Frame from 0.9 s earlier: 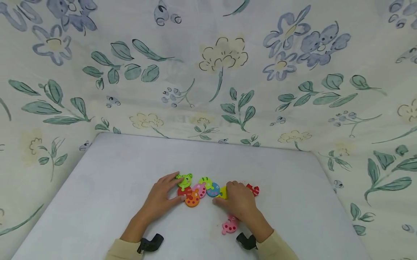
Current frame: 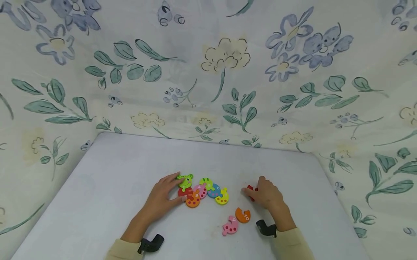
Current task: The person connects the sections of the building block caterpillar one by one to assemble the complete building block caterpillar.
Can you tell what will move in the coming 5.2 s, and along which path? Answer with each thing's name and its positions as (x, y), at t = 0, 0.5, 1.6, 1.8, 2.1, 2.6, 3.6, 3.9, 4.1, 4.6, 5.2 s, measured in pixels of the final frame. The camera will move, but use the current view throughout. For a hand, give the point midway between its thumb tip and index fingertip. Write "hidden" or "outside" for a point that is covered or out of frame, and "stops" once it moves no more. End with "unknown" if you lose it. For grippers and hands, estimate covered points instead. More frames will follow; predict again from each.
red caterpillar block: (252, 191) (249, 191) (228, 191) stops
pink spotted caterpillar block: (230, 226) (230, 226) (230, 226) (230, 226) (230, 226) (229, 227) (237, 183) (234, 184) stops
right hand: (247, 191) (243, 191) (222, 194) (223, 192) (229, 198) (222, 231) (230, 185) (227, 187) (227, 188) (241, 203) (238, 213)

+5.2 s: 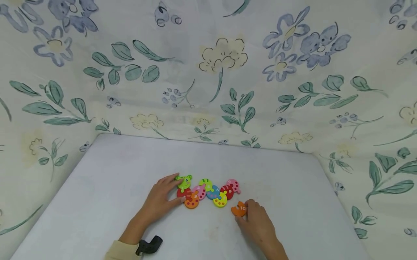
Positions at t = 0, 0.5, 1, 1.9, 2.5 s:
orange caterpillar tail block: (239, 210) (236, 208) (243, 199) (241, 193) (241, 197)
right hand: (237, 214) (229, 210) (236, 200) (234, 193) (235, 197)

